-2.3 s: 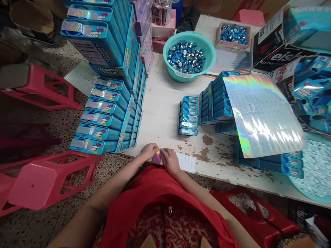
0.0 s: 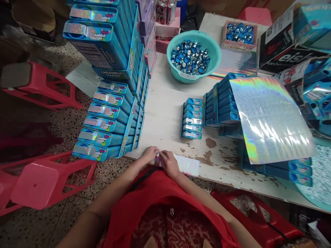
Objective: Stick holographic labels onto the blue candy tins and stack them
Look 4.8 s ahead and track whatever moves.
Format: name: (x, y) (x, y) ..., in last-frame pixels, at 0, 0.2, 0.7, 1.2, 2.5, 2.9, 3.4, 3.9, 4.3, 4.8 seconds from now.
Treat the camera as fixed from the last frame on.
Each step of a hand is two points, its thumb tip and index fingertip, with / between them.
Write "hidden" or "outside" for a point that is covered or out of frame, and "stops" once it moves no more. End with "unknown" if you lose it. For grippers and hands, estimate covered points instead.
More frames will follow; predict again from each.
mostly used label sheet with white backing: (177, 164) (177, 164) (175, 163) (175, 163) (181, 159) (173, 173) hidden hidden hidden hidden
full holographic label sheet: (270, 118) (270, 118) (270, 118) (270, 118) (270, 118) (270, 118) (270, 118) (270, 118) (272, 119) (223, 159)
small holographic label: hidden (160, 159) (177, 142) (191, 113) stops
left hand: (158, 151)/(158, 154) (158, 150)/(159, 153) (174, 143)/(174, 147) (185, 113)/(187, 109) (179, 148)/(178, 150) (157, 159)/(154, 157) (170, 193)/(170, 187) (201, 181)/(196, 175) (280, 144)/(262, 140) (220, 151)/(206, 130)
right hand: (161, 157)/(158, 153) (160, 158)/(160, 158) (180, 139)/(181, 143) (195, 112)/(196, 113) (201, 178)/(200, 173) (205, 197)/(198, 183) unknown

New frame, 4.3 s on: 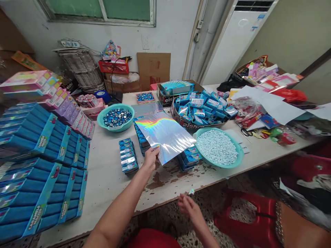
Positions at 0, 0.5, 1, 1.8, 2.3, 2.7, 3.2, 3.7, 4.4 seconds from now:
full holographic label sheet: (164, 134) (155, 176) (164, 189) (184, 210) (188, 237) (181, 232) (167, 214) (143, 228) (136, 207)
left hand: (161, 148)/(159, 150) (131, 172)/(130, 161) (138, 186)/(139, 172) (202, 214)/(203, 210) (179, 206)/(173, 212) (157, 211)/(157, 210) (158, 217)/(157, 212) (129, 228)/(131, 226) (128, 198)/(130, 197)
right hand: (186, 198)/(181, 196) (167, 171)/(169, 170) (186, 187)/(195, 172) (209, 216)/(207, 204) (209, 209)/(207, 209) (206, 206)/(198, 195) outside (156, 201)/(155, 202) (154, 187)/(155, 188)

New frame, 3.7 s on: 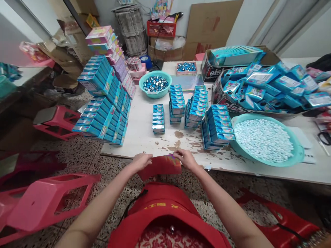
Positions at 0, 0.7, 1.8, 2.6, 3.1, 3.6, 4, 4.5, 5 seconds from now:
full holographic label sheet: (160, 166) (157, 153) (157, 144) (155, 146) (155, 146) (155, 146) (157, 149) stops
small holographic label: hidden hidden (175, 145) (156, 112) (158, 114) stops
left hand: (151, 162)/(152, 162) (152, 146)/(153, 147) (171, 140)/(174, 142) (152, 109)/(153, 108) (152, 116)/(153, 116) (150, 110)/(153, 115) (167, 145)/(167, 145) stops
right hand: (174, 155)/(173, 155) (174, 147)/(174, 148) (177, 141)/(178, 144) (159, 109)/(159, 110) (159, 110)/(163, 109) (162, 110)/(163, 109) (179, 133)/(176, 130) (171, 149)/(169, 145) (172, 144)/(173, 147)

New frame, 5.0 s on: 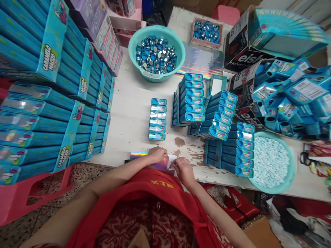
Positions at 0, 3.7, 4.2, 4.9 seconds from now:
right hand: (173, 162)/(174, 164) (160, 140)/(165, 134) (182, 129)/(182, 123) (193, 117)/(185, 114)

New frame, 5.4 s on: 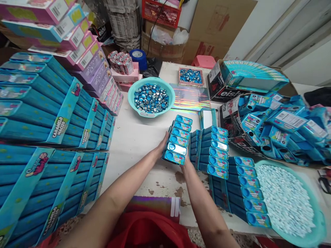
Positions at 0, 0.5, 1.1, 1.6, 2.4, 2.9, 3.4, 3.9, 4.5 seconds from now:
full holographic label sheet: (154, 206) (154, 206) (153, 206) (155, 222) (155, 222) (155, 222) (154, 211) (154, 209) (154, 221)
stacked trays of blue candy tins: (178, 140) (171, 147) stops
small holographic label: hidden hidden hidden (175, 212) (170, 172) stops
left hand: (168, 131)/(183, 136) (157, 171)/(156, 173) (165, 198)/(165, 202) (174, 206)/(176, 201) (162, 167)/(163, 164) (168, 181)/(160, 163) (162, 200)/(162, 204) (161, 198)/(161, 202) (169, 203)/(171, 199)

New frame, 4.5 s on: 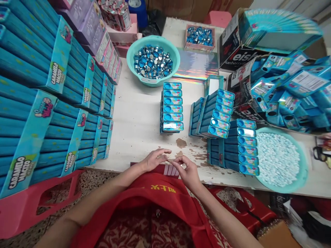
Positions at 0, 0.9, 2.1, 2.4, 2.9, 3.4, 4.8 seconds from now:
small holographic label: (171, 161) (171, 118) stops
small holographic label: hidden hidden (163, 166) (168, 154) (169, 109) stops
left hand: (169, 157)/(171, 156) (158, 119)/(160, 116) (159, 155)/(160, 158) (165, 156)/(163, 161) (162, 108)/(163, 106) (163, 124)/(159, 116) (161, 132)/(162, 133)
right hand: (174, 161)/(174, 164) (176, 116)/(182, 114) (165, 163)/(166, 166) (172, 151)/(173, 154) (174, 106)/(176, 107) (182, 107)/(187, 105) (173, 129)/(173, 130)

